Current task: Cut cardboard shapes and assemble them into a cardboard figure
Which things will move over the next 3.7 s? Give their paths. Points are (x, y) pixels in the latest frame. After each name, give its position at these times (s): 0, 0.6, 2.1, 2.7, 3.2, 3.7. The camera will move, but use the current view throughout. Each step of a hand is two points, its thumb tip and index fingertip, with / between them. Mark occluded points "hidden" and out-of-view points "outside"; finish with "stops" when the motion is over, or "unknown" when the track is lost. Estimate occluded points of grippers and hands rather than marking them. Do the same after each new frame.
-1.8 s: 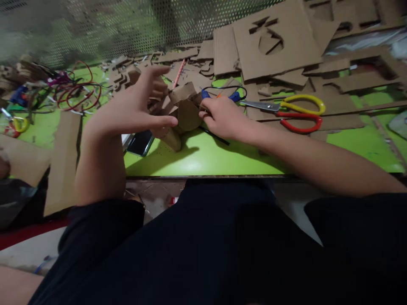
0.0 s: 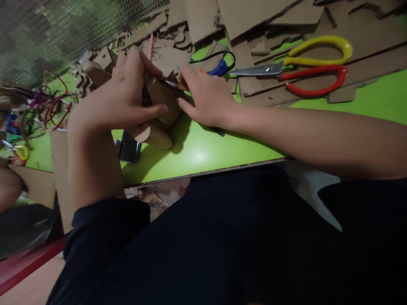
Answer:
teardrop-shaped cardboard piece: (165, 100) (164, 96) (164, 97) (162, 96) (162, 96) (159, 93)
craft knife with yellow handle: (173, 85) hidden (174, 99) hidden hidden hidden
left hand: (164, 116)/(159, 79) (163, 109)/(155, 70) (163, 109)/(153, 71) (165, 103)/(158, 73) stops
right hand: (177, 99)/(179, 85) (180, 100)/(185, 108) (181, 100)/(183, 106) (178, 101)/(181, 107) (177, 103)/(180, 110) (181, 103)/(175, 106)

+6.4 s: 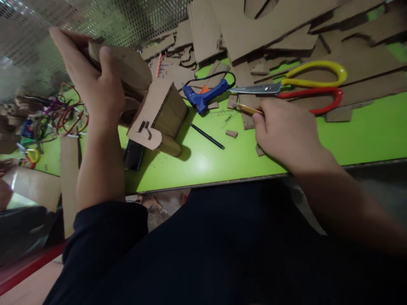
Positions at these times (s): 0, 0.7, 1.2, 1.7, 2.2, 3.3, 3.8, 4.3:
boxy cardboard model with rounded grip: (159, 117) (159, 117) (172, 152) (188, 193) (199, 209) hidden hidden hidden
teardrop-shaped cardboard piece: hidden (143, 81) (151, 90) (159, 99) stops
craft knife with yellow handle: (249, 109) (255, 113) (253, 121) stops
black pen: (207, 136) (207, 136) (236, 120) (391, 32) (293, 206) (293, 224) (299, 231) (304, 241)
right hand: (256, 114)/(254, 117) (254, 115)/(256, 113) (206, 135)/(191, 126) (235, 169)/(218, 154) (228, 202)/(228, 198) (227, 196)/(238, 204) (232, 197)/(240, 204) (235, 201)/(240, 210)

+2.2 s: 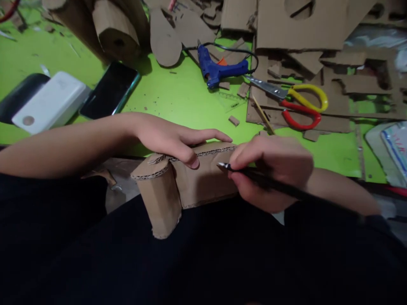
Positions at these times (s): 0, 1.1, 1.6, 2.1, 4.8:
black pen: (286, 190) (281, 204) (284, 210) (286, 217) (275, 229)
right hand: (228, 180)/(231, 175) (228, 174)/(239, 182) (231, 176)/(240, 183) (233, 180)/(240, 187) (221, 199)/(227, 212)

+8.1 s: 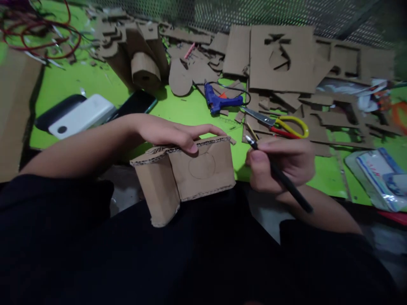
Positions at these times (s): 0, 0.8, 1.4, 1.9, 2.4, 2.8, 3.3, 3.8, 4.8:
boxy cardboard model with rounded grip: (183, 176) (177, 141) (188, 158) (197, 160) (197, 162) (200, 163) (205, 162) (219, 186) (224, 197)
craft knife with yellow handle: (252, 131) (253, 125) (253, 122) (265, 114) (239, 143) (235, 150) (235, 148) (234, 157) (227, 169)
black pen: (279, 174) (248, 134) (235, 133) stops
left hand: (201, 155)/(225, 139) (182, 123)/(206, 113) (192, 144)/(224, 128) (204, 143)/(228, 128) (218, 131)/(224, 126) (219, 129)/(224, 127) (222, 127)/(223, 127) (227, 142)/(215, 139) (227, 157)/(242, 153)
right hand: (221, 164)/(226, 156) (247, 119)/(230, 120) (248, 123)/(255, 123) (265, 126)/(264, 126) (245, 147)/(239, 144) (244, 149)/(237, 139) (245, 148)/(239, 140) (239, 155)/(244, 153) (243, 160)/(254, 169)

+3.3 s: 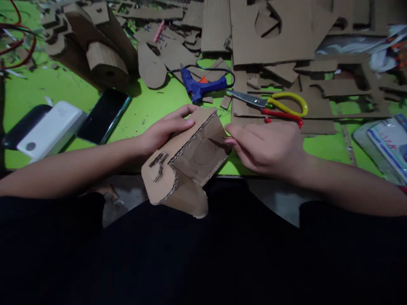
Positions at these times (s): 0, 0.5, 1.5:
boxy cardboard model with rounded grip: (186, 161) (202, 187) (208, 199)
craft knife with yellow handle: (221, 141) (220, 151) (213, 164)
left hand: (197, 120)/(203, 118) (202, 137)/(195, 134) (209, 153)/(227, 146)
right hand: (229, 140)/(224, 131) (223, 149)/(231, 145) (226, 155)/(242, 162)

